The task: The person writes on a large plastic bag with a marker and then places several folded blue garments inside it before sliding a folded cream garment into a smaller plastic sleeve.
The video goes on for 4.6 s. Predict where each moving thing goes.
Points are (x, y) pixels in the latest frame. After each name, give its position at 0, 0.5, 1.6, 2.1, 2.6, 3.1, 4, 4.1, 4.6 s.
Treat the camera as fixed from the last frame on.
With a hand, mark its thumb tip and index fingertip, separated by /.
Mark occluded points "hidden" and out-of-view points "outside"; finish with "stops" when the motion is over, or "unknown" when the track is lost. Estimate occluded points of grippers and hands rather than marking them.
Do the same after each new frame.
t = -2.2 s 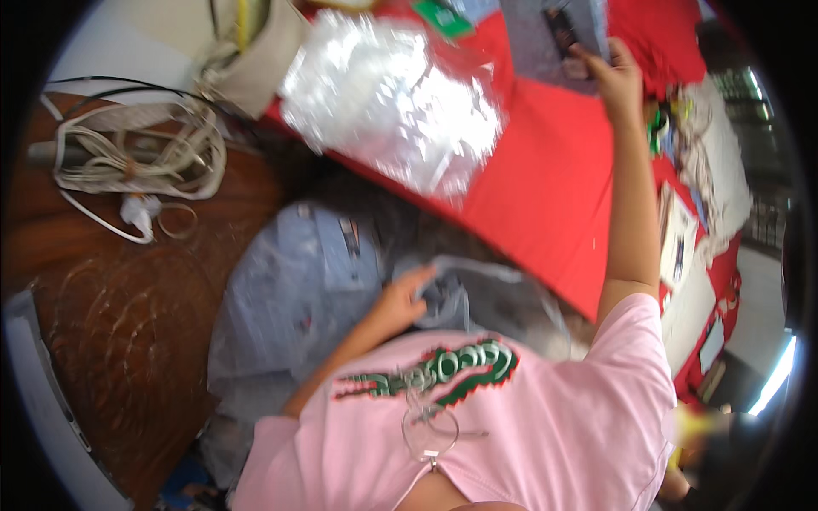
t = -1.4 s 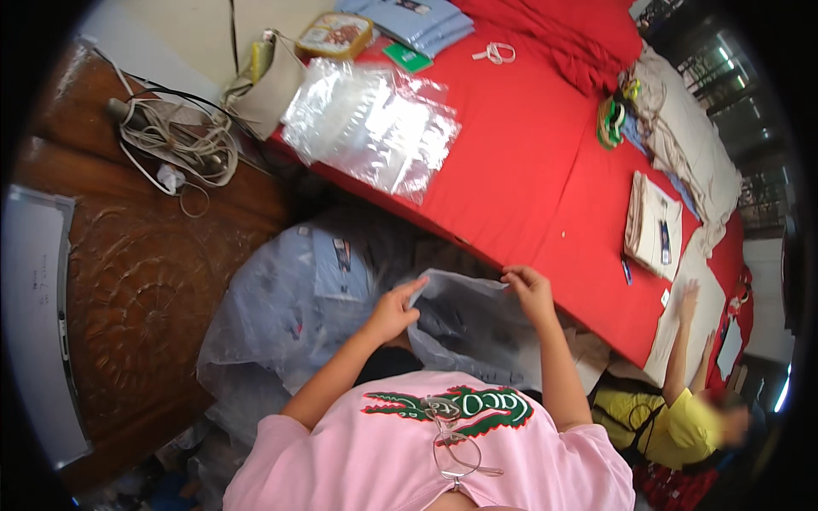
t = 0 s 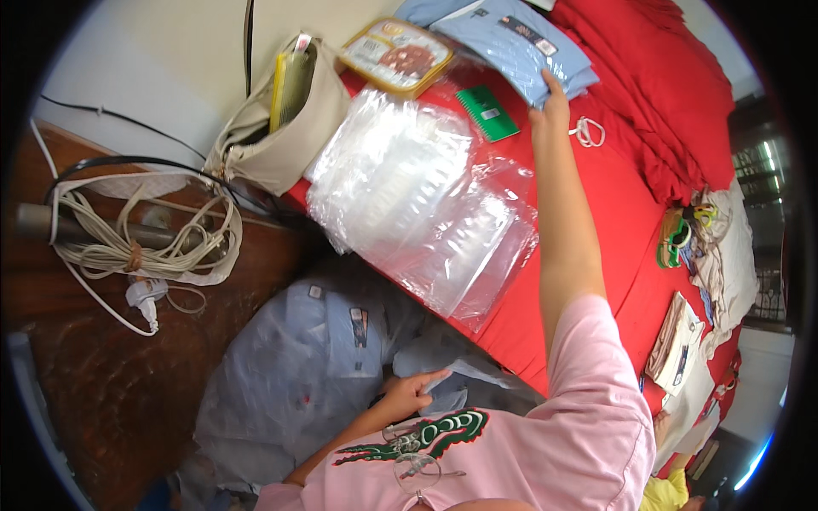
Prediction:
large translucent plastic bag: (470, 382) (506, 418) (491, 431) (475, 426) (526, 483) (540, 504) (517, 417) (501, 413) (479, 396)
bundle of packaged folded blue garments: (518, 46) (650, 373) hidden (540, 483) (540, 483) hidden hidden hidden hidden
left hand: (429, 402)/(448, 371) (439, 397)/(459, 377) (468, 423)/(481, 391) (438, 421)/(456, 388) (444, 486)/(472, 459) outside/(479, 503) (416, 366)/(436, 325) (393, 339)/(406, 311) (446, 371)/(456, 362)
right hand: (542, 72)/(553, 67) (646, 369)/(646, 343) (517, 421)/(520, 408) (500, 456)/(509, 454) (567, 496)/(559, 504) (586, 497)/(576, 500) (589, 400)/(611, 374) (615, 417)/(624, 405) (484, 424)/(477, 423)

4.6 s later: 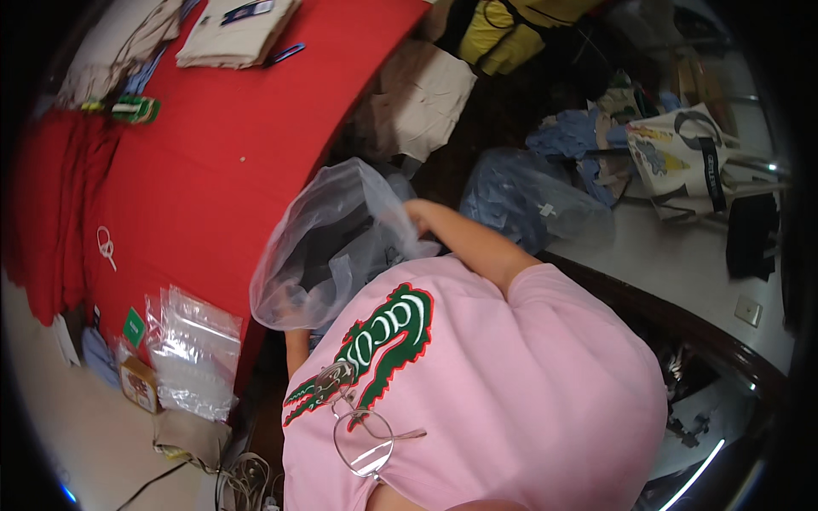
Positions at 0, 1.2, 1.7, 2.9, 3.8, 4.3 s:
large translucent plastic bag: (339, 243) (459, 241) (467, 253) (663, 293) (609, 228) (613, 247)
left hand: (305, 298)/(299, 287) (415, 222)/(410, 213) (352, 243)/(350, 228) (679, 304)/(664, 260) (673, 220)/(681, 207) (592, 211)/(600, 212)
right hand: (377, 221)/(386, 219) (543, 260)/(531, 258) (566, 306)/(559, 300) (714, 251)/(716, 244) (701, 249)/(708, 250) (612, 298)/(613, 284)

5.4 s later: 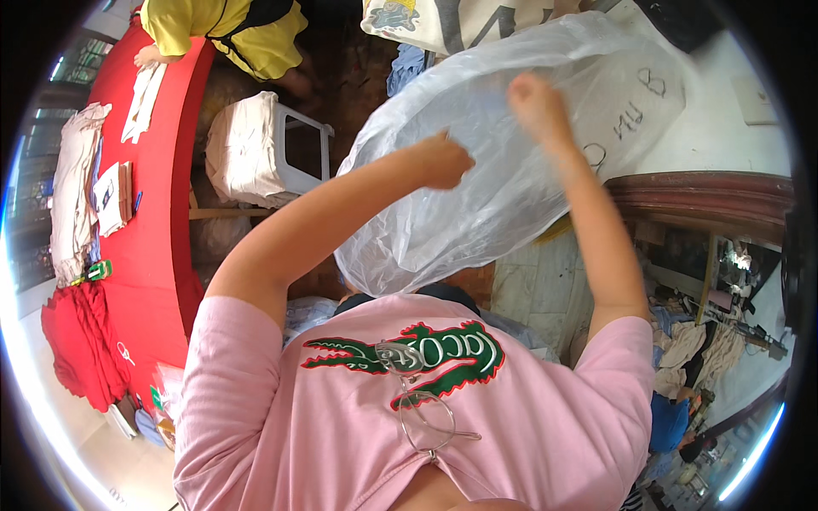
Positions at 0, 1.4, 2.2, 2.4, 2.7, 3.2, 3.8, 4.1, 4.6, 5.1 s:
large translucent plastic bag: (486, 160) (66, 434) hidden hidden hidden hidden hidden hidden hidden hidden
stack of clear plastic sleeves: (170, 387) (170, 387) (170, 387) (170, 387) (170, 387) (216, 381) (216, 387) (214, 386) (167, 377) (167, 386)
left hand: (452, 180)/(466, 172) (114, 456)/(104, 440) (81, 419)/(73, 405) (81, 419)/(73, 405) (97, 444)/(89, 433) (129, 472)/(121, 466) (234, 430)/(245, 431) (222, 409)/(228, 425) (179, 408)/(173, 412) (203, 388)/(200, 402)
right hand: (516, 96)/(519, 94) (68, 431)/(54, 421) (50, 344)/(49, 354) (43, 359)/(43, 373) (63, 398)/(62, 406) (186, 383)/(178, 385) (179, 397)/(175, 387) (182, 384)/(184, 381) (156, 353)/(153, 350) (185, 373)/(183, 381)

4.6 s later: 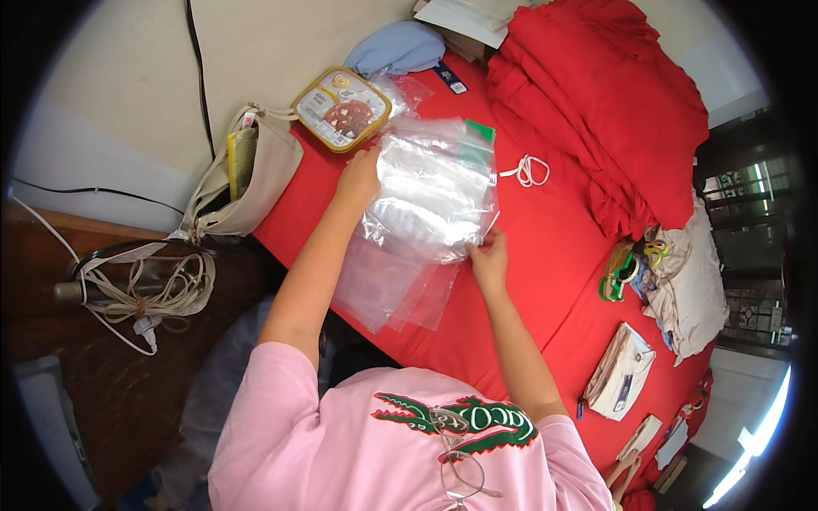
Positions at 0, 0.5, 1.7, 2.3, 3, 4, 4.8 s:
single clear plastic sleeve: hidden hidden (399, 233) (542, 231) (663, 387) outside outside
left hand: (373, 174)/(376, 149) (365, 291)/(351, 256) (343, 245)/(351, 230) (452, 204)/(436, 165) (413, 185)/(401, 150) (593, 377)/(589, 370) (612, 366)/(612, 350)
right hand: (471, 245)/(480, 238) (405, 303)/(399, 280) (446, 233)/(440, 221) (574, 258)/(553, 257) (659, 426)/(661, 419) outside outside

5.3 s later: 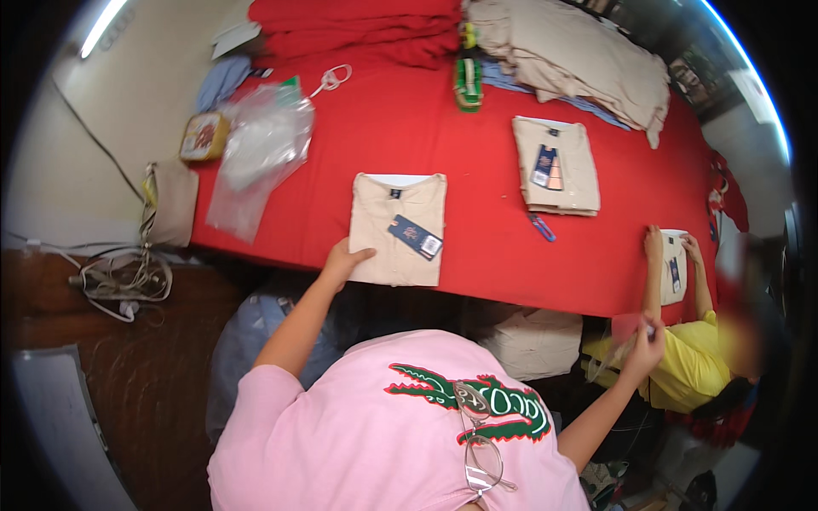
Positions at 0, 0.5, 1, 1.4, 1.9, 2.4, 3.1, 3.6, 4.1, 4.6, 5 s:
single clear plastic sleeve: (620, 345) (447, 149) (394, 226) (379, 268) (381, 262) (374, 262) (387, 303) (410, 307) (387, 293) (390, 317) (385, 301)
left hand: (375, 249)/(368, 238) (402, 253)/(427, 239) (314, 205)/(366, 203) (366, 238)/(372, 232) (357, 271)/(371, 240) (351, 246)/(359, 240) (359, 275)/(356, 290) (378, 294)/(381, 297) (348, 276)/(344, 275) (351, 295)/(346, 294) (345, 266)/(342, 264)
right hand: (641, 318)/(646, 313) (457, 182)/(464, 186) (389, 288)/(389, 280) (370, 334)/(375, 327) (409, 228)/(411, 213) (411, 261)/(410, 259) (436, 278)/(434, 282) (446, 287)/(450, 285) (430, 268)/(434, 267) (431, 296)/(437, 293) (430, 290)/(437, 288)

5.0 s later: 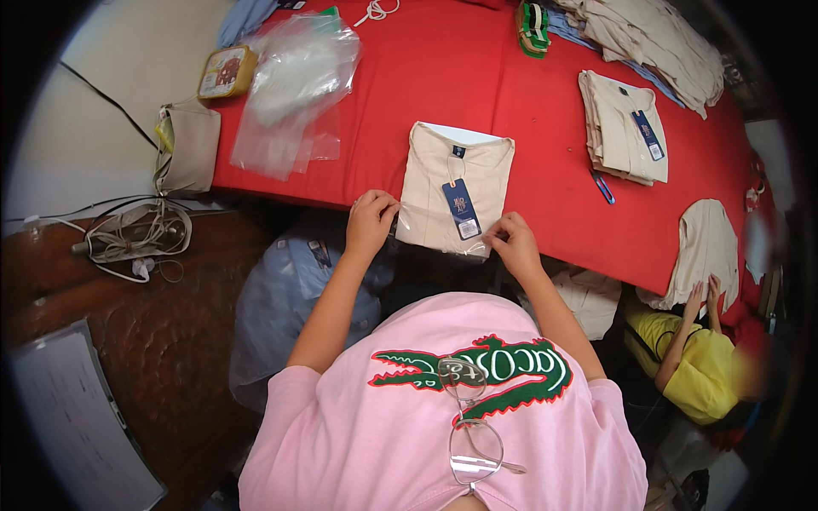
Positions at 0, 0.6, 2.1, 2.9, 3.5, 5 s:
single clear plastic sleeve: (441, 247) (445, 239) (453, 210) (457, 195) (455, 205) (471, 38)
folded cream garment with tag: (455, 189) (458, 186) (456, 180) (458, 185) (455, 187) (471, 3)
left hand: (398, 206)/(394, 204) (447, 223)/(452, 189) (421, 175)/(417, 170) (424, 145)/(422, 143) (429, 161)/(430, 141) (398, 60)/(395, 48)
right hand: (489, 238)/(496, 236) (496, 258)/(500, 257) (509, 185)/(514, 182) (513, 158)/(516, 153) (470, 173)/(463, 162) (560, 81)/(540, 65)

